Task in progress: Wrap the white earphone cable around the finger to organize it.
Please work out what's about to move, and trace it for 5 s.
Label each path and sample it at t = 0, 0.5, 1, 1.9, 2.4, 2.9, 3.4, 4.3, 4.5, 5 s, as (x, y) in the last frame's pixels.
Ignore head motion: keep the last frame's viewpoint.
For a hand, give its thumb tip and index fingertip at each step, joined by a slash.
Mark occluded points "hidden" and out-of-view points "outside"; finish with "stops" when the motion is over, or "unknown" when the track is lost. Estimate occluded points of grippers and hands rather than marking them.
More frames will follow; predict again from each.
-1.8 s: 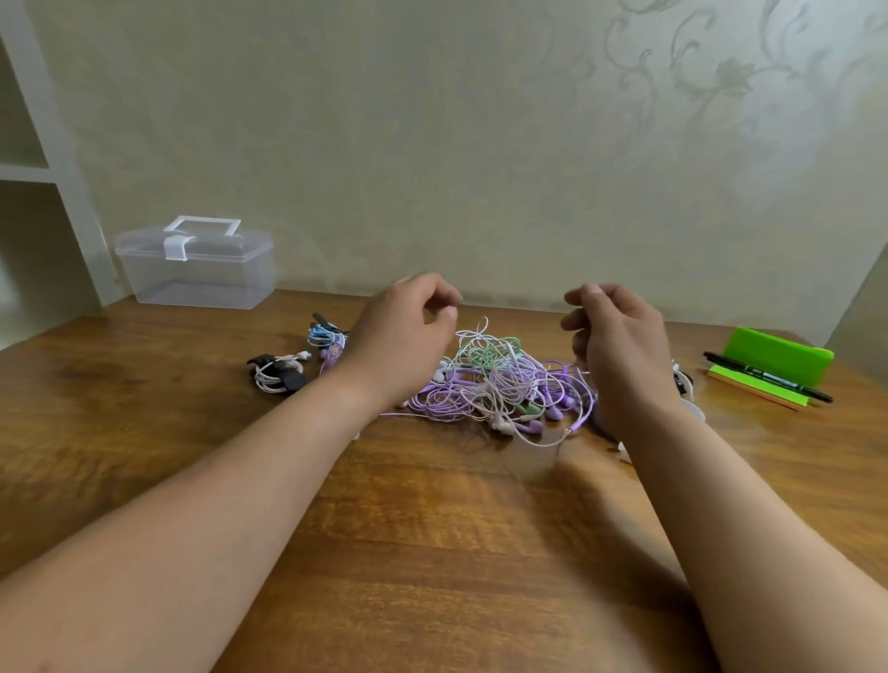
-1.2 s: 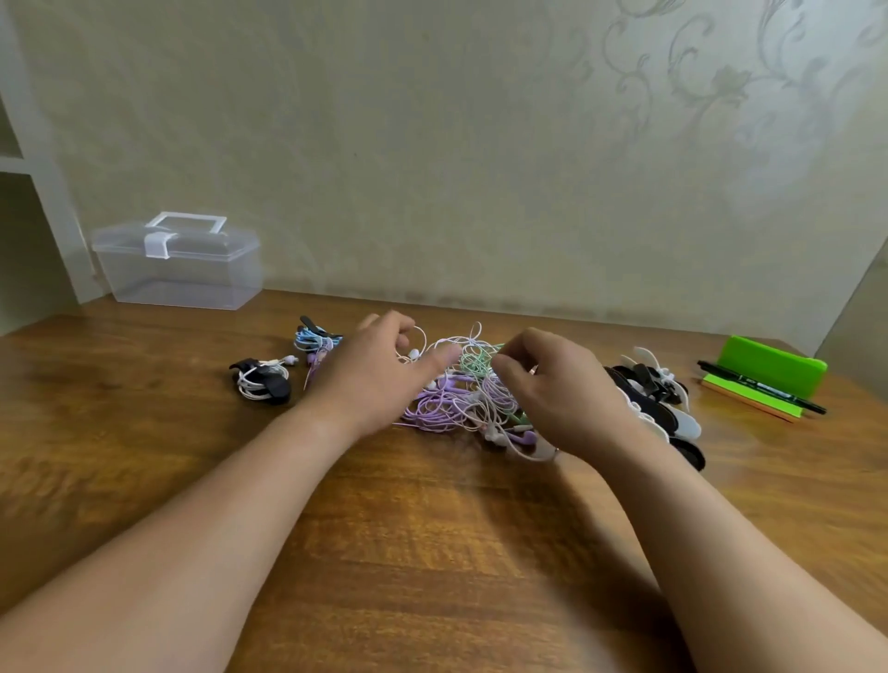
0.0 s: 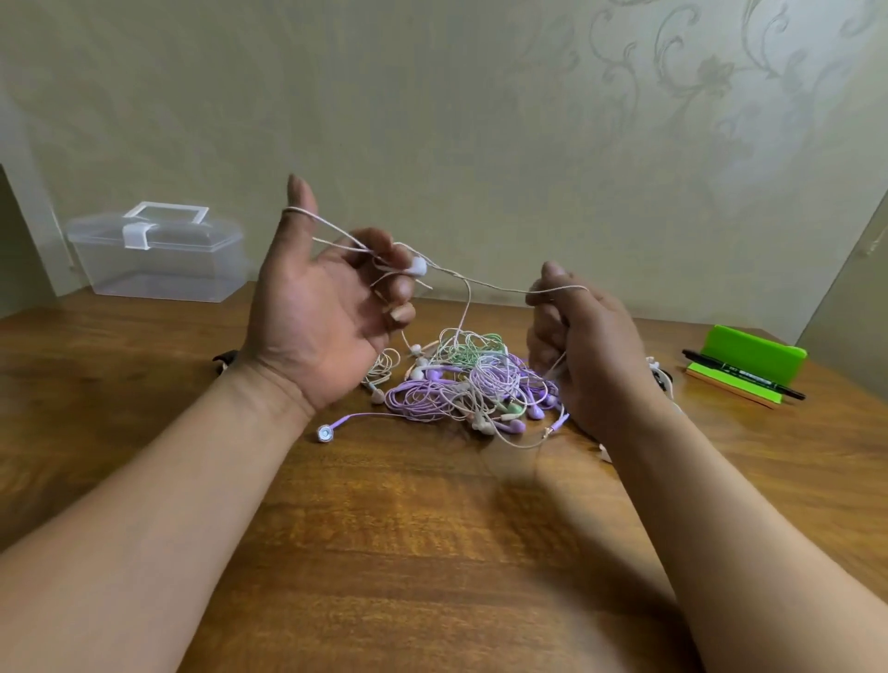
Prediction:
white earphone cable: (423, 269) (405, 319) (459, 338) (428, 306) (428, 324) (396, 362) (417, 367) (417, 406) (419, 417) (445, 397)
left hand: (302, 184)/(389, 249) (374, 228)/(412, 282) (483, 337)/(469, 362) (349, 191)/(384, 216) (378, 226)/(409, 254) (417, 264)/(460, 292) (426, 279)/(455, 309) (428, 321)/(440, 341) (416, 306)/(440, 336) (427, 297)/(441, 336)
right hand: (545, 274)/(539, 304) (551, 273)/(535, 284) (534, 255)/(498, 261) (558, 284)/(526, 300) (520, 259)/(480, 291) (494, 309)/(488, 375) (455, 350)/(459, 372) (472, 305)/(457, 354) (435, 350)/(447, 386) (491, 310)/(488, 327)

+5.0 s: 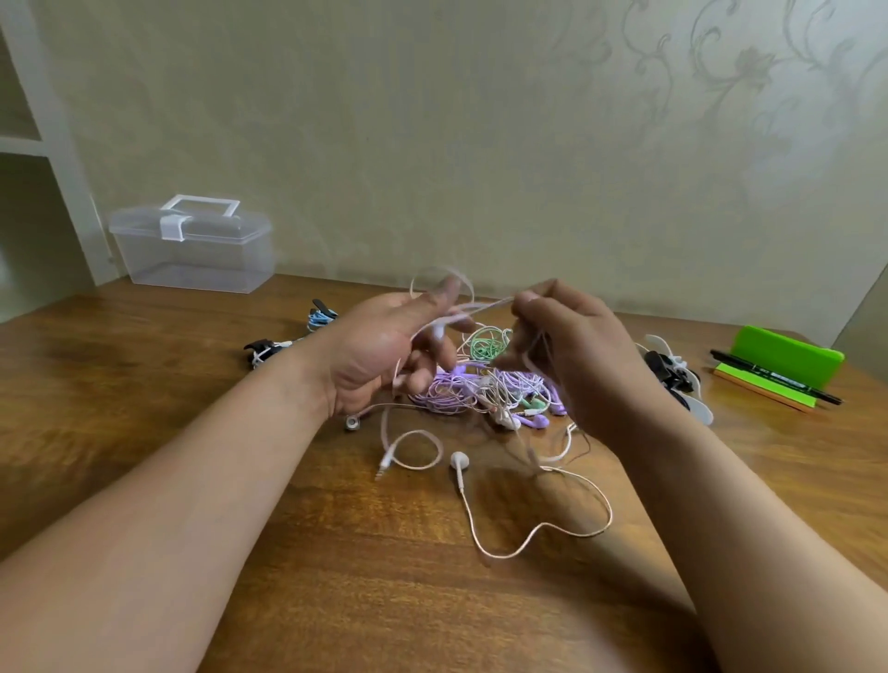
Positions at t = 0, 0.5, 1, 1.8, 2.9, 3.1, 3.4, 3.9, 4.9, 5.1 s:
white earphone cable: (472, 389) (529, 418) (486, 420) (527, 425) (555, 420) (567, 414) (556, 416) (539, 417) (489, 377) (456, 422)
left hand: (456, 289)/(467, 329) (435, 273)/(407, 311) (440, 272)/(452, 305) (490, 333)/(512, 311) (483, 325)/(440, 367) (485, 348)/(470, 346) (528, 355)/(521, 361) (518, 353)/(518, 348) (414, 213)/(424, 215) (363, 264)/(365, 275)
right hand: (519, 304)/(515, 321) (554, 276)/(593, 313) (489, 364)/(509, 398) (535, 319)/(518, 321) (546, 277)/(532, 309) (565, 261)/(551, 303) (543, 275)/(528, 317) (530, 283)/(515, 325) (497, 336)/(500, 372) (519, 309)/(509, 338)

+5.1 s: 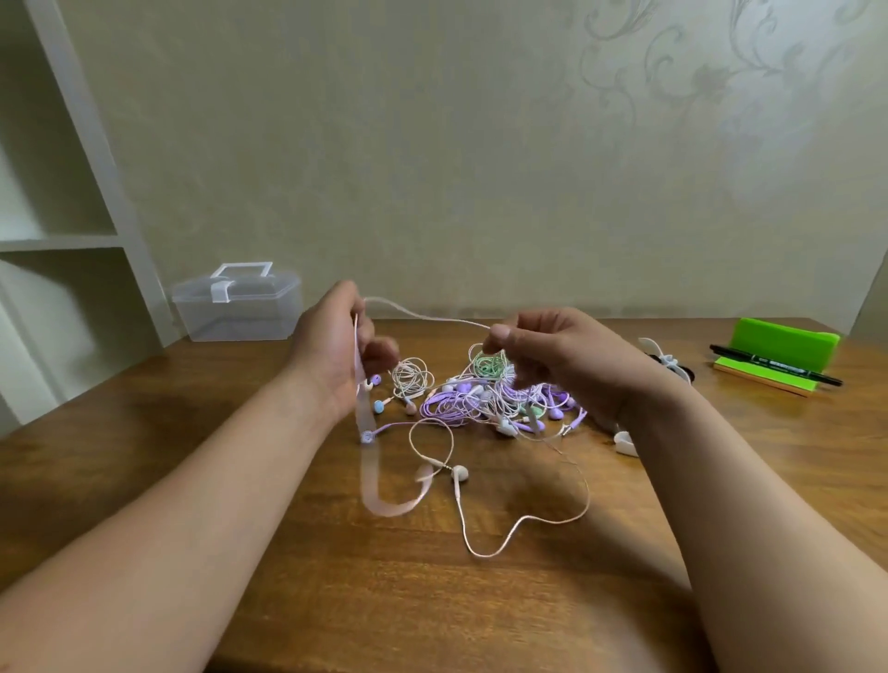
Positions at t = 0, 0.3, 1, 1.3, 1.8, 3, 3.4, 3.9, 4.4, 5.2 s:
white earphone cable: (451, 430) (498, 457) (456, 420) (428, 378) (420, 363) (450, 397) (445, 427) (454, 437) (463, 417) (480, 407)
left hand: (365, 308)/(365, 318) (481, 328)/(489, 318) (452, 308)/(475, 332) (402, 279)/(410, 322) (372, 292)/(371, 331) (460, 340)/(457, 350) (477, 357)/(486, 367) (469, 356)/(475, 376) (484, 381)/(512, 383) (495, 389)/(515, 382)
right hand: (492, 330)/(486, 356) (478, 341)/(481, 374) (473, 329)/(476, 353) (484, 320)/(481, 334) (502, 338)/(500, 355) (482, 329)/(466, 344) (473, 326)/(506, 346) (502, 310)/(490, 321) (491, 326)/(500, 350) (494, 323)/(506, 344)

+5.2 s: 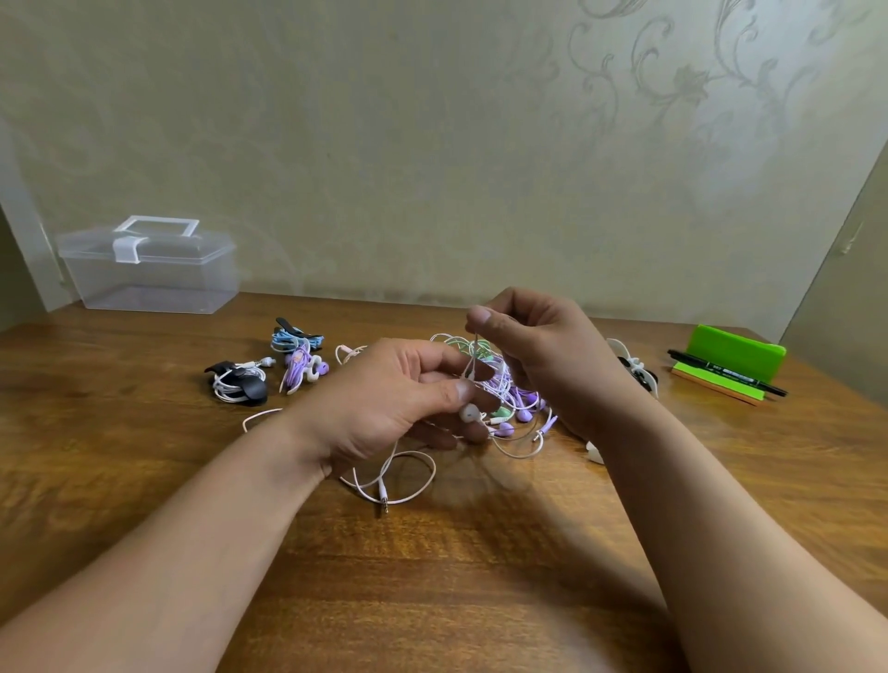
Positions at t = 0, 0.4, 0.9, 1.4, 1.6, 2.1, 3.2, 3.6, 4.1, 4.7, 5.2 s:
white earphone cable: (451, 409) (454, 398) (427, 384) (420, 385) (420, 379) (426, 399) (416, 355) (450, 384) (445, 340) (441, 345) (459, 373)
left hand: (470, 389)/(491, 382) (468, 374)/(493, 337) (430, 342)/(446, 304) (424, 331)/(451, 312) (423, 341)/(450, 309) (432, 352)/(459, 305) (414, 334)/(431, 283) (454, 379)/(486, 339) (442, 341)/(468, 288) (432, 352)/(454, 302) (453, 376)/(471, 328)
right hand: (473, 313)/(483, 337) (487, 304)/(480, 331) (447, 358)/(449, 387) (439, 368)/(459, 395) (447, 364)/(461, 392) (457, 334)/(459, 340) (433, 359)/(441, 392) (487, 322)/(479, 312) (448, 334)/(446, 352) (453, 343)/(461, 357) (471, 323)/(476, 320)

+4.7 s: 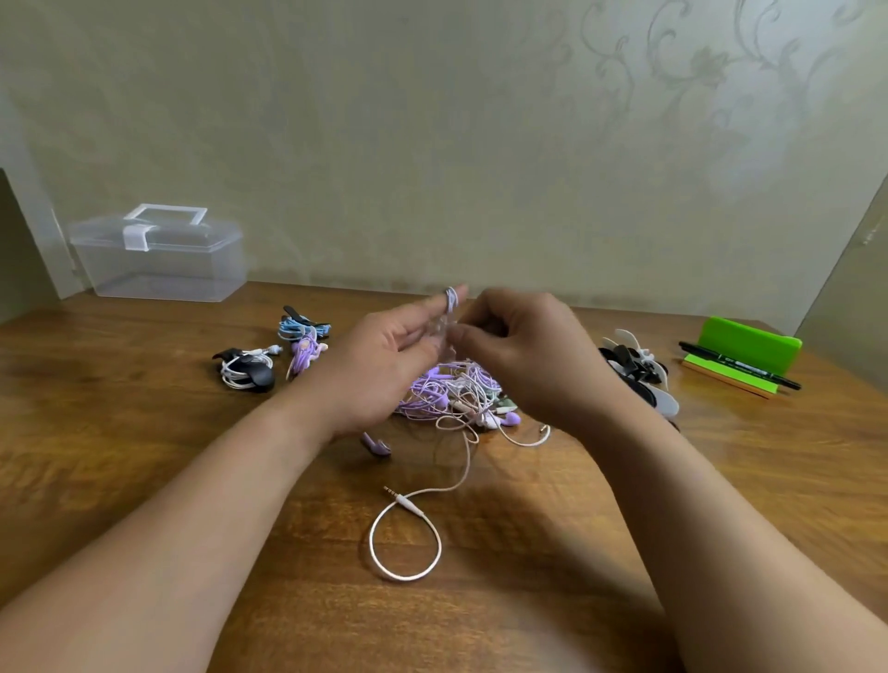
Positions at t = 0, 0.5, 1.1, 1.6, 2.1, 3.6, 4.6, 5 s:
white earphone cable: (448, 333) (466, 361) (447, 301) (448, 332) (458, 331) (465, 366) (461, 385) (414, 299)
left hand: (439, 339)/(461, 289) (459, 364)/(478, 316) (432, 306)/(455, 257) (433, 338)/(457, 297) (450, 336)/(485, 300) (455, 389)/(482, 376) (467, 394)/(476, 416) (415, 299)/(433, 272)
right hand: (460, 330)/(467, 345) (478, 310)/(484, 307) (450, 333)/(439, 341) (455, 333)/(475, 346) (487, 299)/(478, 320) (478, 310)/(478, 322) (467, 342)/(479, 350) (433, 340)/(418, 358)

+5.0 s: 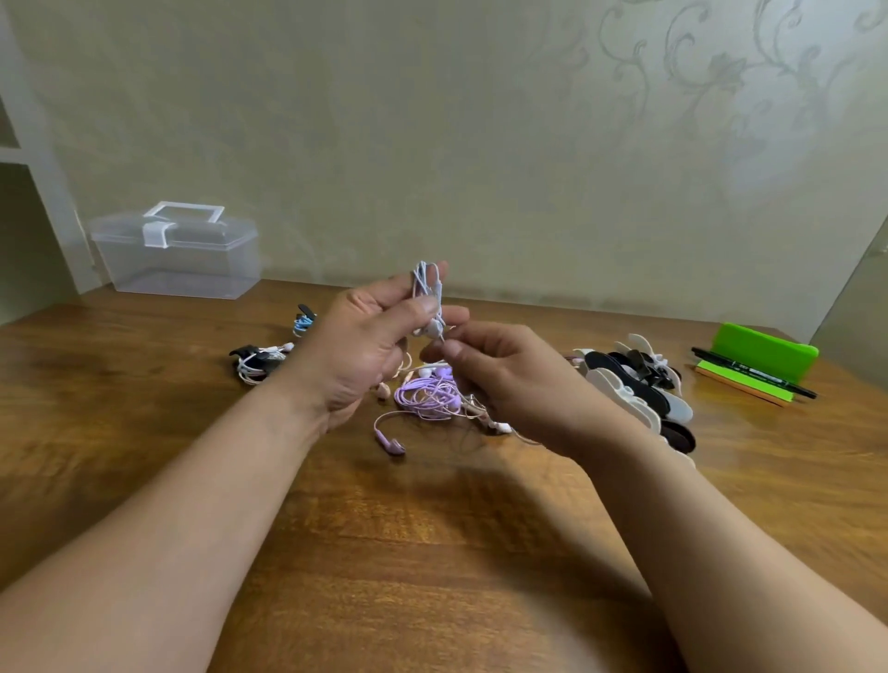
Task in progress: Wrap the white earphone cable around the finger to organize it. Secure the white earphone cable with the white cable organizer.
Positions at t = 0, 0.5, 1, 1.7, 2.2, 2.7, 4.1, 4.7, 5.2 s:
white earphone cable: (430, 300) (464, 366) (470, 346) (459, 355) (454, 346) (454, 346) (431, 313) (420, 307) (433, 316)
white cable organizer: (620, 397) (620, 397) (620, 397) (620, 397) (620, 397) (623, 404) (486, 335) (476, 349) (484, 360)
left hand: (431, 300)/(448, 274) (469, 367)/(477, 384) (472, 341)/(495, 341) (455, 322)/(452, 354) (450, 323)/(452, 352) (452, 324)/(455, 356) (425, 292)/(432, 323) (410, 289)/(416, 316) (426, 299)/(435, 325)
right hand: (448, 341)/(432, 359) (470, 332)/(482, 332) (490, 301)/(476, 340) (475, 313)/(463, 351) (593, 288)/(581, 313) (602, 404)/(623, 399) (471, 306)/(478, 327) (474, 320)/(439, 320) (471, 330)/(459, 351)

